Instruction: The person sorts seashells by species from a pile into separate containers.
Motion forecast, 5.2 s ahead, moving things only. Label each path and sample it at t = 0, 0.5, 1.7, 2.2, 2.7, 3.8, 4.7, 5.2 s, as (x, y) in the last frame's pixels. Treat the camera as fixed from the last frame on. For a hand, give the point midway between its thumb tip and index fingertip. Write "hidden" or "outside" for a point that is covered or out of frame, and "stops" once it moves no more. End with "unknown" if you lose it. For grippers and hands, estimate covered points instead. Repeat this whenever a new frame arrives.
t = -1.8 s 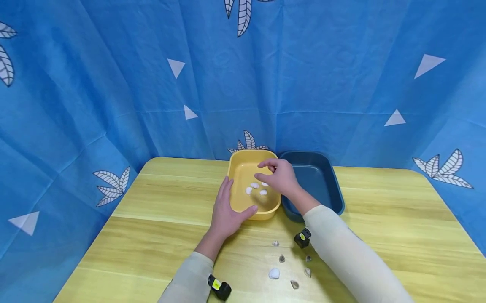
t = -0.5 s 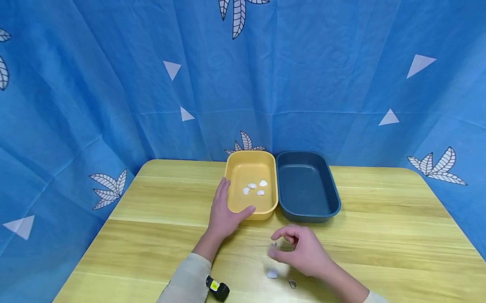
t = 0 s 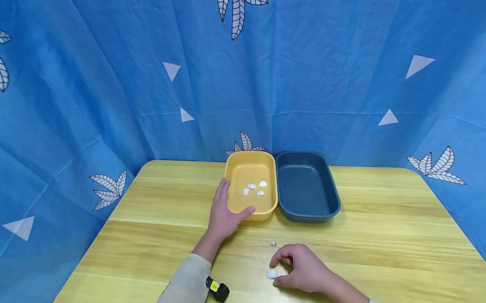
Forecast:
large white seashell: (272, 274) (272, 275) (270, 271) (260, 270) stops
right hand: (274, 274) (276, 276) (273, 270) (269, 266) (264, 270) stops

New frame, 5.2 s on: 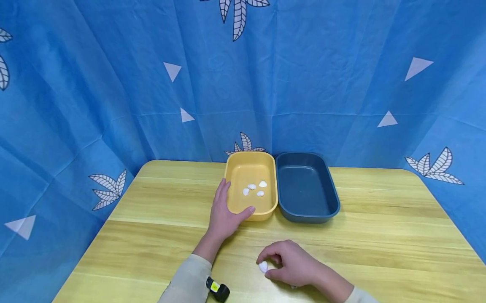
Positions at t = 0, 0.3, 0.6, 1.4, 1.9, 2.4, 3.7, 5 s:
large white seashell: (264, 267) (263, 266) (264, 267) (266, 236) (263, 207) (258, 182) (254, 164) (248, 175)
right hand: (263, 267) (263, 266) (264, 267) (267, 236) (264, 207) (259, 182) (256, 165) (260, 172)

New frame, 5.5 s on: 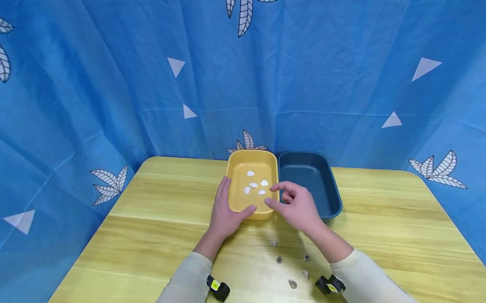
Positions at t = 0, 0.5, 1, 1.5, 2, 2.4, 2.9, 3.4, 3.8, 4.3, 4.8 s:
right hand: (268, 195) (271, 221) (276, 237) (278, 243) (276, 243) (275, 244) (275, 244) (276, 248) (275, 248) (276, 248) (276, 241)

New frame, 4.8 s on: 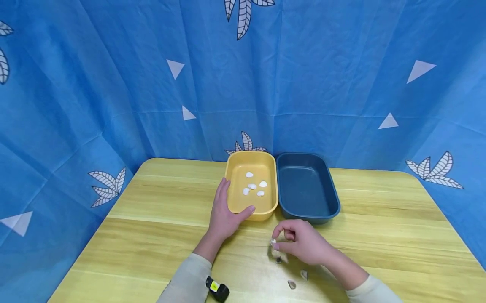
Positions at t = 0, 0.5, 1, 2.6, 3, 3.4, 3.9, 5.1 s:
small pale gray seashell: (273, 242) (283, 215) (288, 197) (289, 175) (301, 184) stops
right hand: (275, 242) (283, 214) (286, 195) (287, 176) (286, 177) (293, 175) (302, 192) (303, 248)

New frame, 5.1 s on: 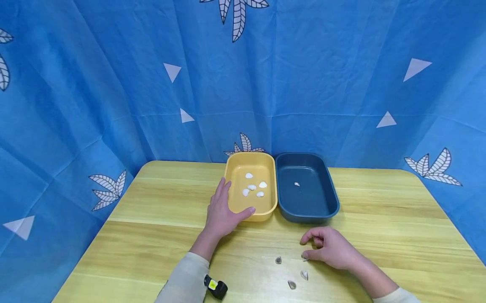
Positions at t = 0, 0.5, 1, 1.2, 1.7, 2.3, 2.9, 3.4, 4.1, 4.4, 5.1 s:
small gray-brown seashell: (305, 258) (305, 258) (305, 257) (305, 257) (303, 251) (297, 212) (287, 187) (284, 182) (284, 184) (293, 192) (293, 192)
right hand: (302, 247) (305, 255) (306, 256) (306, 256) (305, 250) (300, 213) (289, 187) (287, 182) (287, 183) (288, 182) (297, 194)

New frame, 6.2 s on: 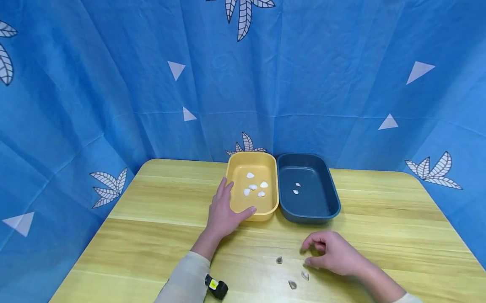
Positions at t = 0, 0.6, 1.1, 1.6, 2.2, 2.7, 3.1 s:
cream and tan seashell: (305, 275) (305, 275) (304, 275) (304, 273) (303, 272) (306, 248) (310, 229)
right hand: (304, 256) (304, 263) (304, 272) (304, 273) (304, 271) (307, 249) (311, 230)

